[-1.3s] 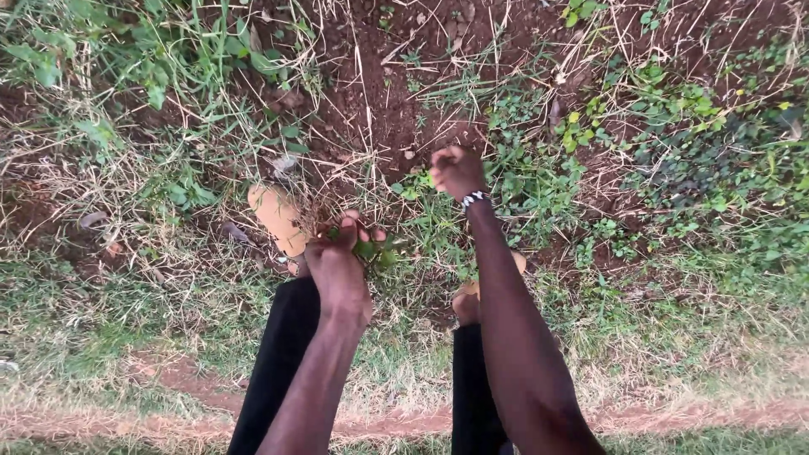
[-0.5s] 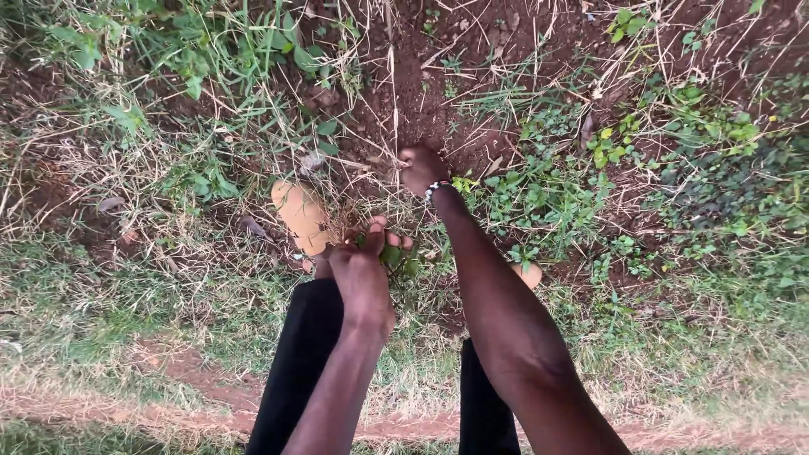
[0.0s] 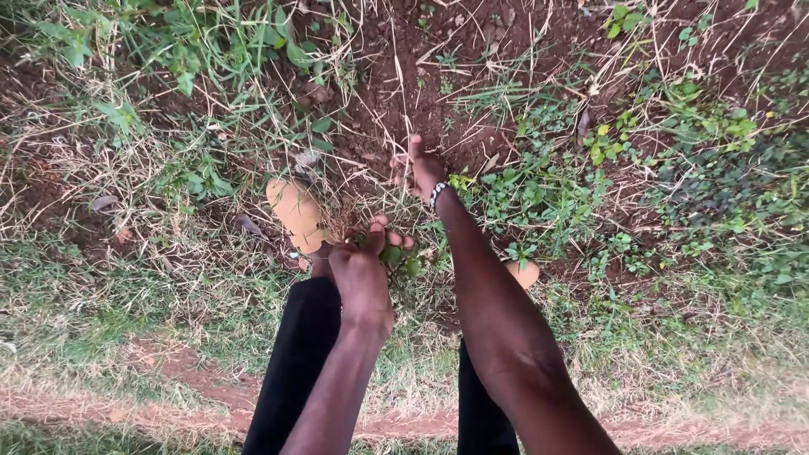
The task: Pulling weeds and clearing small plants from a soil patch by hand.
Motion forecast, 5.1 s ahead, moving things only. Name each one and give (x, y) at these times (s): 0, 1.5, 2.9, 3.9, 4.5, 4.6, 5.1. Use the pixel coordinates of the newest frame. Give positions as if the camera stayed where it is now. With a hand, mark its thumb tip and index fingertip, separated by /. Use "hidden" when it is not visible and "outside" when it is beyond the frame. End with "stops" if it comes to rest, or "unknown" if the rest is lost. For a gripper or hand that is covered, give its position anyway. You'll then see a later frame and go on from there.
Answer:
bundle of weeds with dry roots: (369, 244) (372, 229) (384, 213) (379, 209) (394, 213) (396, 215) (407, 185)
left hand: (374, 225)/(389, 222) (384, 213)/(388, 223) (401, 201)/(419, 209) (403, 200)/(419, 206) (415, 200)/(428, 205) (415, 198)/(428, 204) (420, 178)/(437, 182)
right hand: (416, 138)/(400, 161) (552, 154)/(539, 157) (560, 107)/(548, 105) (502, 123)/(494, 120) (498, 155)/(490, 150) (507, 151)/(495, 147) (457, 188)/(456, 185)

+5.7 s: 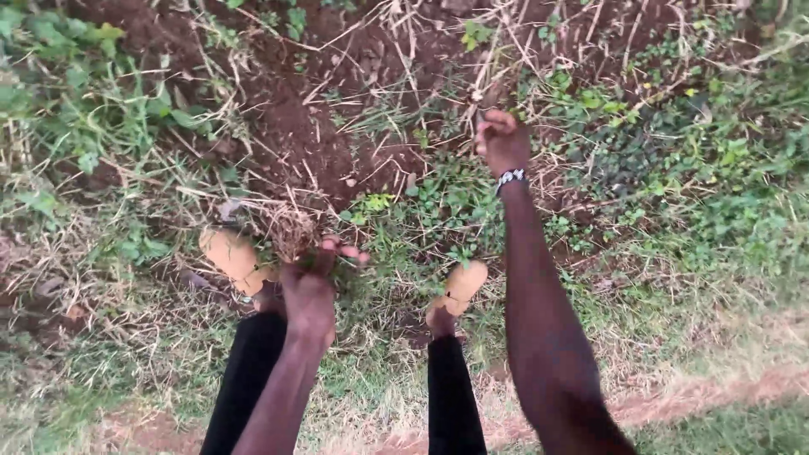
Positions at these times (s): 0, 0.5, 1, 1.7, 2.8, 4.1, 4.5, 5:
bundle of weeds with dry roots: (303, 250) (313, 248) (306, 246) (309, 257) (298, 267) (330, 260) (320, 251) (299, 251)
left hand: (326, 243)/(347, 245) (337, 241)/(350, 236) (331, 244)/(347, 236) (332, 251)/(349, 245) (318, 257)/(325, 249) (358, 254)/(374, 259) (348, 245)/(365, 257) (323, 249)/(329, 250)
right hand: (491, 118)/(482, 114) (451, 116)/(447, 113) (455, 111)/(450, 117) (417, 191)/(414, 188) (447, 176)/(439, 187) (464, 144)/(460, 143) (452, 195)/(446, 194) (340, 245)/(345, 248)

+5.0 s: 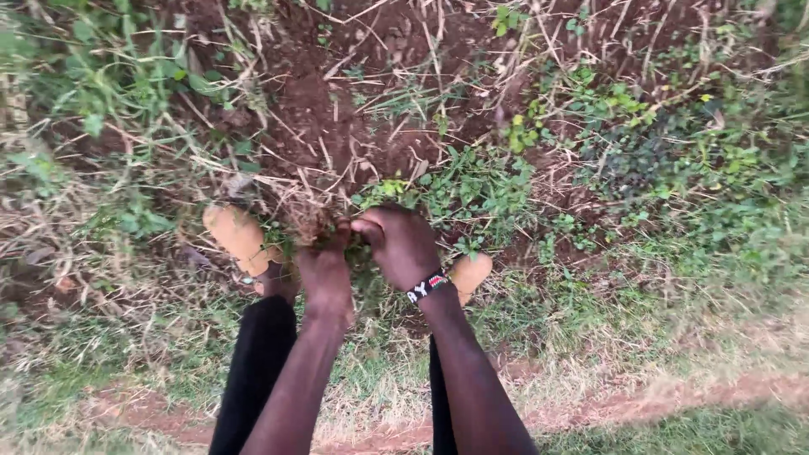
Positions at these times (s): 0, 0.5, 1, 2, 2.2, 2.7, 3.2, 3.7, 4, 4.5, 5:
bundle of weeds with dry roots: (319, 227) (316, 224) (304, 228) (313, 231) (311, 234) (332, 221) (338, 219) (334, 224) (316, 224) (310, 226) (306, 229)
small dry grass tuft: hidden hidden hidden hidden hidden hidden hidden hidden hidden (295, 57) (311, 63)
left hand: (343, 228)/(349, 230) (344, 225)/(357, 227) (329, 220)/(347, 219) (330, 232)/(345, 224) (327, 226)/(346, 225) (343, 217)/(353, 223) (349, 212)/(357, 224) (355, 226)/(359, 223) (334, 223)/(343, 220) (328, 226)/(336, 226) (329, 232)/(339, 224)
right hand: (360, 225)/(364, 229) (372, 225)/(364, 223) (362, 108)/(359, 102) (374, 90)/(401, 95) (391, 106)/(405, 110) (402, 156)/(393, 151) (384, 214)/(373, 213) (303, 108)/(289, 84) (295, 122)/(266, 91) (307, 74)/(328, 77) (331, 95)/(343, 92)

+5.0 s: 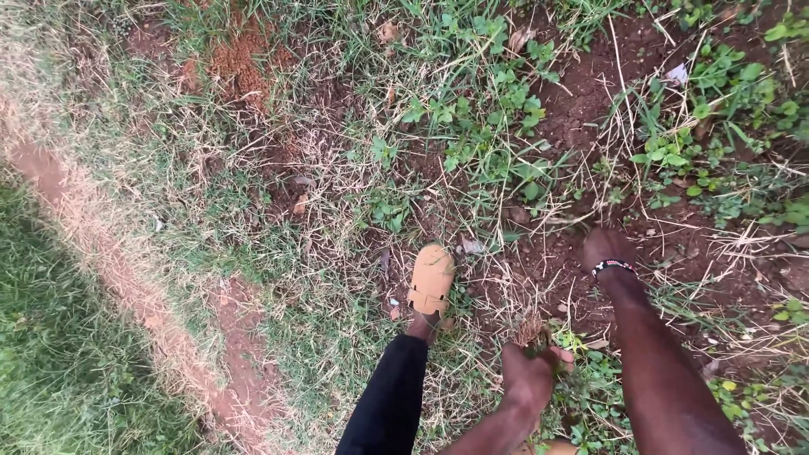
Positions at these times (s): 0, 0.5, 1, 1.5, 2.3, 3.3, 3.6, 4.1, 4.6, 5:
bundle of weeds with dry roots: (531, 341) (531, 340) (552, 358) (538, 349) (528, 357) (518, 348) (531, 342) (532, 333) (550, 348) (536, 342)
small dry grass tuft: (592, 215) (601, 246) (584, 376) hidden hidden hidden hidden hidden hidden hidden
left hand: (551, 362)/(563, 363) (552, 352)/(563, 359) (573, 377)/(576, 371) (545, 380)/(556, 376) (552, 378)/(549, 392) (544, 362)/(541, 350) (548, 367)/(556, 362) (552, 358)/(541, 357) (583, 360)/(588, 348) (563, 356)/(570, 347)
right hand: (585, 244)/(595, 249) (608, 292)/(609, 310) (573, 413)/(576, 411) (627, 409)/(614, 389) (646, 279)/(653, 270) (670, 293)/(658, 289) (622, 379)/(615, 371) (616, 404)/(618, 381) (656, 362)/(651, 355) (598, 326)/(610, 306)

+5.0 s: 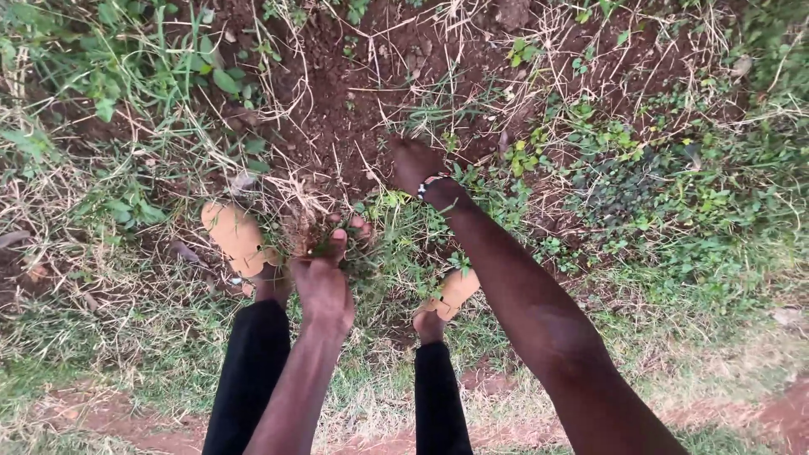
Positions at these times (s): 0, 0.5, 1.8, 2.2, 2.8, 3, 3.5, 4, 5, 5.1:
bundle of weeds with dry roots: (311, 240) (317, 237) (352, 190) (373, 137) (367, 155) (364, 143) (357, 186) (358, 203) (388, 208) (389, 210)
pale dry stalk: hidden hidden (454, 83) (454, 83) (454, 83) (457, 85) (466, 90) (448, 213) (469, 275) (467, 276)
left hand: (342, 233)/(345, 219) (353, 233)/(353, 223) (375, 204)/(375, 200) (385, 156)/(380, 158) (383, 176)/(384, 178) (376, 176)/(371, 177) (375, 210)/(372, 203) (378, 224)/(382, 227) (409, 222)/(409, 224) (411, 222)/(410, 219)
right hand: (402, 170)/(399, 146) (431, 139)/(438, 139) (419, 111)/(416, 136) (403, 121)/(405, 129) (414, 127)/(406, 146) (402, 162)/(399, 174) (437, 141)/(435, 148) (434, 218)/(425, 223) (443, 223)/(446, 208) (439, 227)/(442, 211)

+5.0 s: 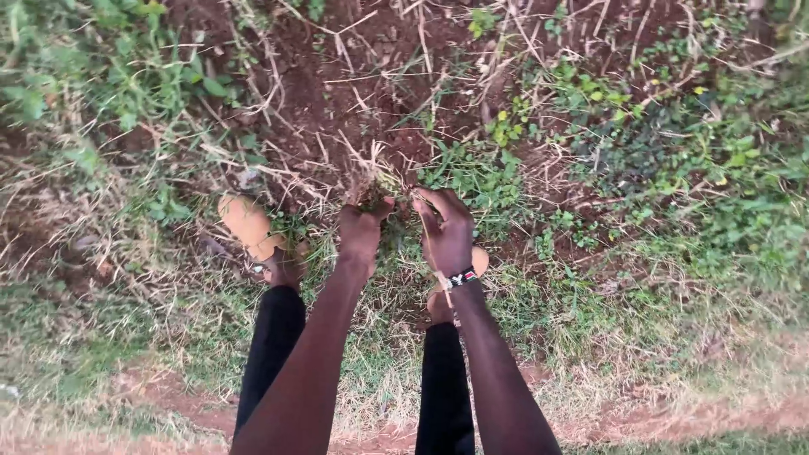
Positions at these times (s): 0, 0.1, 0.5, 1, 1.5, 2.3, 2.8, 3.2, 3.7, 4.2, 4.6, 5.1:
bundle of weeds with dry roots: (369, 192) (372, 193) (390, 198) (384, 208) (373, 198) (346, 248) (325, 242) (299, 249) (306, 244) (306, 242) (295, 239) (269, 236)
pale dry stalk: (434, 253) (432, 253) (415, 257) hidden hidden hidden hidden hidden hidden hidden hidden hidden
left hand: (390, 204)/(393, 206) (393, 204)/(394, 202) (393, 211)/(396, 213) (403, 222)/(394, 218) (392, 210)/(394, 204) (344, 256)/(362, 247) (349, 246)/(361, 240) (324, 249)/(332, 241) (337, 250)/(345, 255) (334, 247)/(343, 243) (324, 240)/(331, 246) (297, 231)/(300, 232)
right hand: (420, 203)/(422, 188) (417, 207)/(417, 191) (415, 219)/(410, 203) (409, 223)/(405, 219) (429, 215)/(428, 205) (417, 194)/(414, 179) (398, 178)/(387, 173) (439, 149)/(433, 136) (442, 148)/(450, 156) (429, 147)/(427, 158) (434, 150)/(435, 152) (339, 197)/(341, 200)

